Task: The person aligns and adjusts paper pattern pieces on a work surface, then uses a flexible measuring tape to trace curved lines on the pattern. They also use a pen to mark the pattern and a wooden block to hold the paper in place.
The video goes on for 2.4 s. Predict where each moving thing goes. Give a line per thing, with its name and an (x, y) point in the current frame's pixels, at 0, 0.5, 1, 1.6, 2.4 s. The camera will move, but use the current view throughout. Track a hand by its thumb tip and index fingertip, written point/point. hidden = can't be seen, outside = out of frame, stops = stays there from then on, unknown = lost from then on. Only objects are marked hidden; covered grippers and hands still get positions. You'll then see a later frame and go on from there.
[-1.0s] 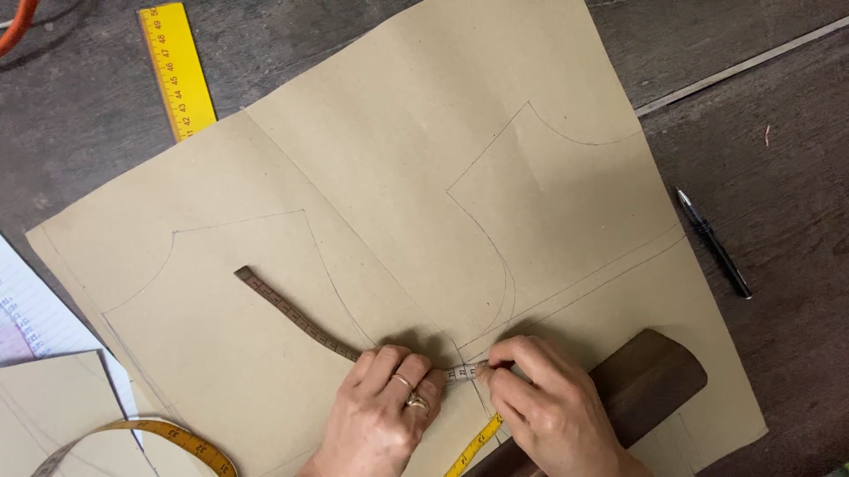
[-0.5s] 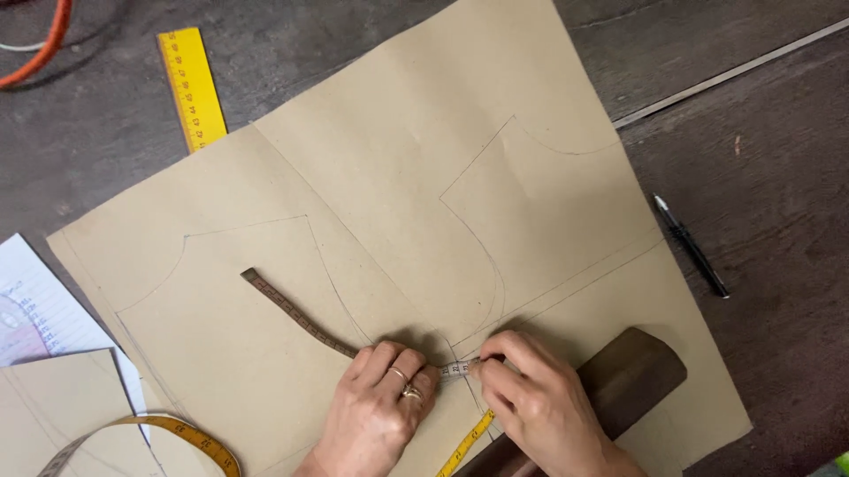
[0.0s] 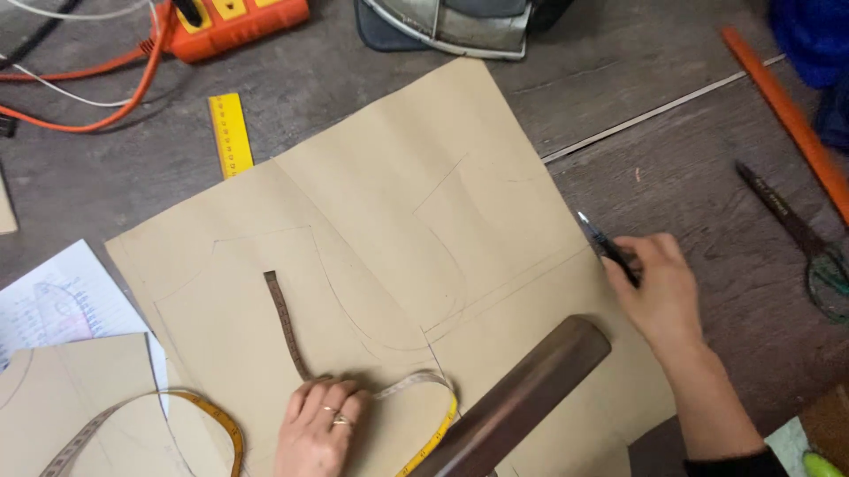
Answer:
yellow and white measuring tape: (431, 378) (434, 405) outside outside outside
black pen: (609, 249) (600, 257) (451, 296) (393, 306) (398, 312)
left hand: (354, 413)/(368, 390) outside/(440, 441) outside/(373, 458) outside outside/(366, 472)
right hand: (610, 262)/(617, 243) (598, 262)/(600, 241) (437, 317)/(415, 298) (381, 333)/(377, 333) (392, 329)/(387, 335)

